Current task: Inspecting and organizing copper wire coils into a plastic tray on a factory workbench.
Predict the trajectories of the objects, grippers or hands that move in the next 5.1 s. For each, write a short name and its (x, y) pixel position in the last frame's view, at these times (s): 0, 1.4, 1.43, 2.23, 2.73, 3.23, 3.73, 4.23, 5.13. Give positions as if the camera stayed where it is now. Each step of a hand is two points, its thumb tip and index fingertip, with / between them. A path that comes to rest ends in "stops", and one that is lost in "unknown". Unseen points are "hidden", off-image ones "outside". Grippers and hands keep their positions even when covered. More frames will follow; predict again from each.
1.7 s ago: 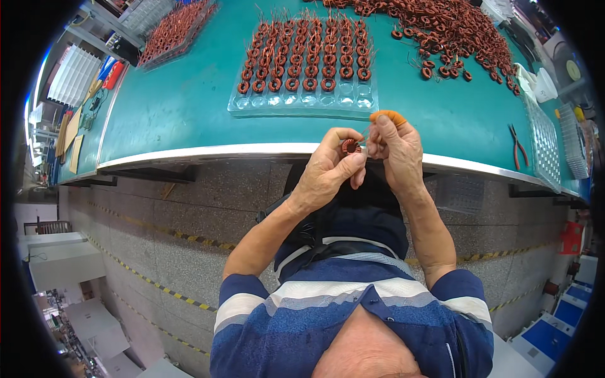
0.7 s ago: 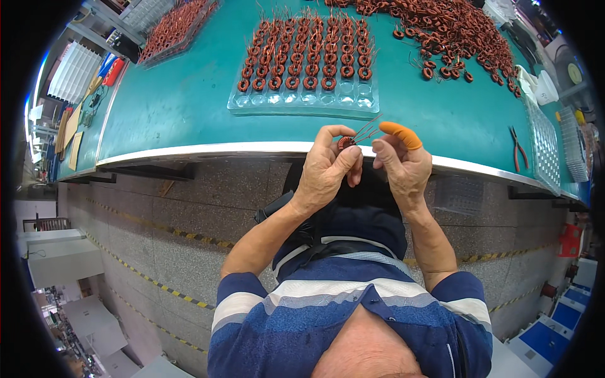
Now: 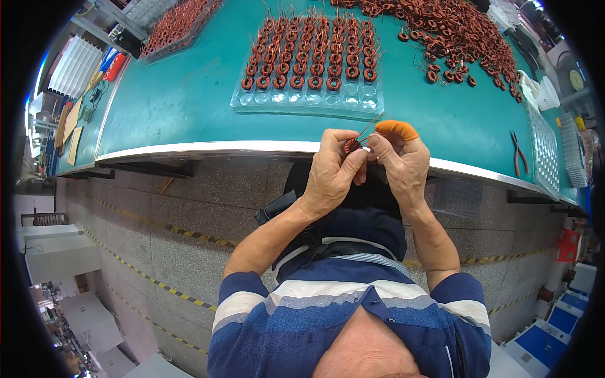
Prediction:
copper wire ring coil: (352, 146) (351, 86) stops
copper wire ring coil: (432, 77) (431, 79) (432, 79) (394, 94) (377, 105) (362, 116) (365, 122) (361, 125) (354, 120)
left hand: (362, 152)/(356, 136) (339, 147)/(347, 141) (341, 146)/(348, 141) (386, 115)/(383, 82) (369, 105)/(371, 103) (361, 110)/(362, 106) (374, 128)/(369, 117) (371, 134)/(369, 107) (363, 127)/(365, 113)
right hand: (374, 136)/(375, 132) (430, 85)/(434, 74) (429, 85)/(433, 74) (395, 86)/(393, 82) (386, 97)/(389, 98) (398, 96)/(396, 83) (386, 99)/(381, 102) (379, 105)/(377, 104) (388, 134)/(389, 127)

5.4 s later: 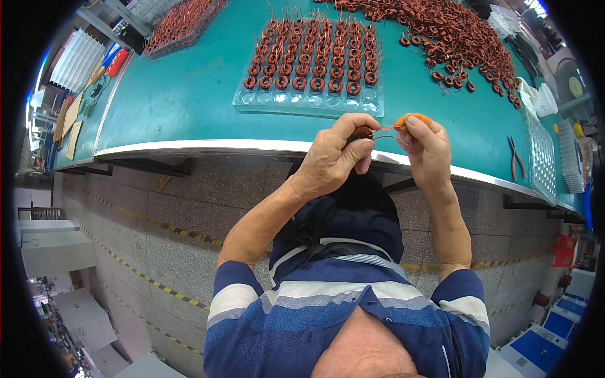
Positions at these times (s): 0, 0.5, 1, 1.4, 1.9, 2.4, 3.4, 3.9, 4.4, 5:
copper wire ring coil: (362, 133) (344, 123) (346, 131) (338, 135) (332, 126) (357, 139) (341, 137) (336, 141) (339, 148) (306, 133)
left hand: (371, 142)/(374, 128) (356, 130)/(357, 113) (358, 139)/(357, 123) (345, 129)/(353, 135) (332, 120)/(349, 120) (360, 150)/(361, 129) (346, 138)/(353, 127) (343, 137)/(354, 134) (346, 144)/(357, 146) (316, 128)/(321, 127)
right hand: (412, 115)/(396, 123) (386, 128)/(375, 124) (398, 113)/(377, 124) (387, 119)/(374, 122) (406, 117)/(392, 113) (383, 126)/(370, 138) (368, 136)/(363, 133) (354, 134)/(358, 135) (380, 119)/(363, 131) (429, 88)/(440, 74)

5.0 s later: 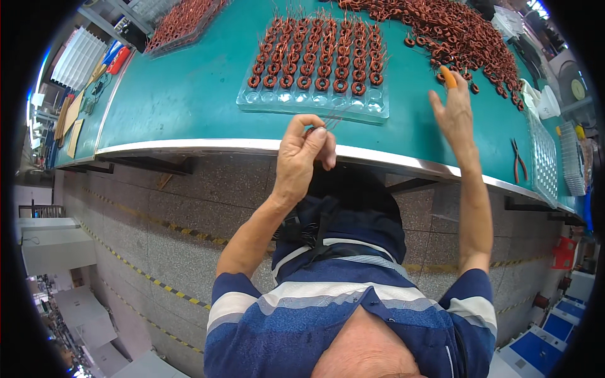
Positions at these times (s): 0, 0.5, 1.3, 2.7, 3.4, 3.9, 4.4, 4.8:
copper wire ring coil: (311, 133) (373, 90) (377, 93) stops
copper wire ring coil: (441, 77) (442, 80) (442, 78) (389, 111) (369, 146) (365, 131) (349, 121) (363, 131)
left hand: (322, 129)/(327, 127) (374, 85)/(369, 81) (363, 97)/(362, 91) (391, 112)/(396, 104) (388, 144)/(392, 121) (376, 128)/(381, 123) (356, 119)/(366, 113) (372, 133)/(374, 121)
right hand: (434, 89)/(445, 76) (438, 83)/(441, 77) (436, 81)/(437, 75) (417, 83)/(414, 67) (398, 112)/(393, 111) (409, 118)/(405, 113) (411, 119)/(396, 114) (398, 126)/(385, 125)

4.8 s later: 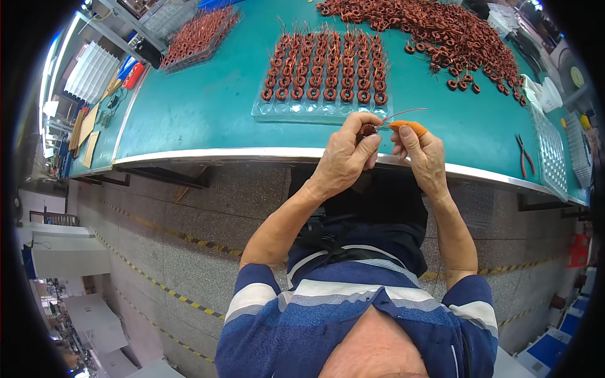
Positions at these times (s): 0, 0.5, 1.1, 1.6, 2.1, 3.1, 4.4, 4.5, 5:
copper wire ring coil: (367, 130) (361, 129) (369, 139) (365, 135) (377, 155) (373, 148) (359, 154) (357, 154) (380, 112)
left hand: (378, 135)/(379, 124) (372, 132)/(373, 127) (379, 144)/(384, 137) (374, 136)/(377, 131) (376, 168)/(383, 149) (376, 150)/(380, 147) (370, 160)/(369, 146) (370, 159)/(369, 146) (362, 144)/(352, 123)
right hand: (403, 128)/(391, 128) (420, 116)/(402, 121) (417, 126)/(406, 122) (413, 137)/(403, 138) (393, 145)/(387, 151) (397, 132)/(384, 137) (402, 141)/(402, 134) (401, 142)/(402, 133) (396, 95)/(393, 90)

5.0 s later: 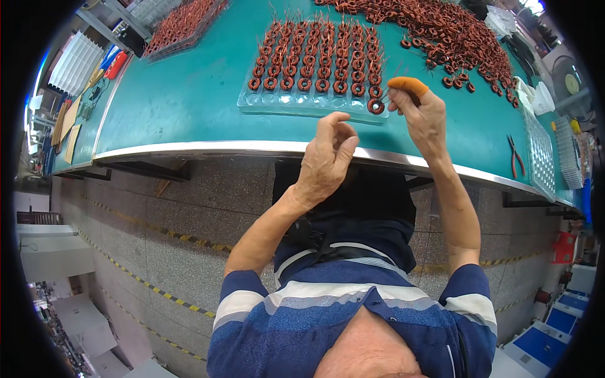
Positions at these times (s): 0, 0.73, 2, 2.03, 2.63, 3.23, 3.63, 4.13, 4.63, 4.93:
copper wire ring coil: (447, 82) (449, 72) (390, 107) (387, 110) (367, 124) (368, 125) (367, 122) (359, 124) (357, 123) (363, 133)
left hand: (355, 139)/(346, 117) (346, 142)/(346, 137) (396, 113)/(388, 91) (393, 112)/(387, 94) (381, 131)/(373, 115) (380, 127)/(371, 112) (377, 124)/(376, 117) (368, 126)/(371, 119) (364, 126)/(370, 116) (370, 135)/(371, 126)
right hand: (392, 91)/(389, 85) (441, 79)/(449, 74) (416, 79)/(407, 71) (412, 81)/(404, 73) (384, 108)/(379, 107) (383, 124)/(390, 116) (389, 118)/(393, 111) (393, 118)/(383, 115) (400, 122)/(392, 118) (385, 125)/(384, 115)

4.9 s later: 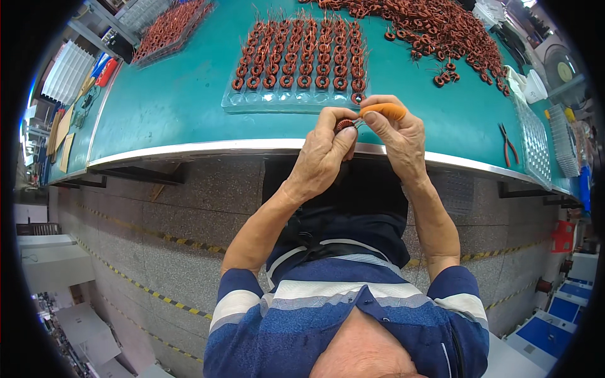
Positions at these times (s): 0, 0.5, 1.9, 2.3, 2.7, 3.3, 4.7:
copper wire ring coil: (344, 126) (336, 125) (337, 137) (342, 141) (332, 134) (342, 148) (323, 144)
left hand: (352, 127)/(353, 119) (343, 127)/(345, 120) (347, 139)/(351, 134) (349, 140)/(351, 141) (341, 132)/(341, 127) (339, 165)/(346, 149) (329, 140)/(337, 142)
right hand: (366, 117)/(365, 107) (360, 113)/(357, 112) (366, 121)/(362, 122) (370, 130)/(369, 126) (368, 132)/(358, 133) (357, 138)/(353, 148) (364, 123)/(348, 126)

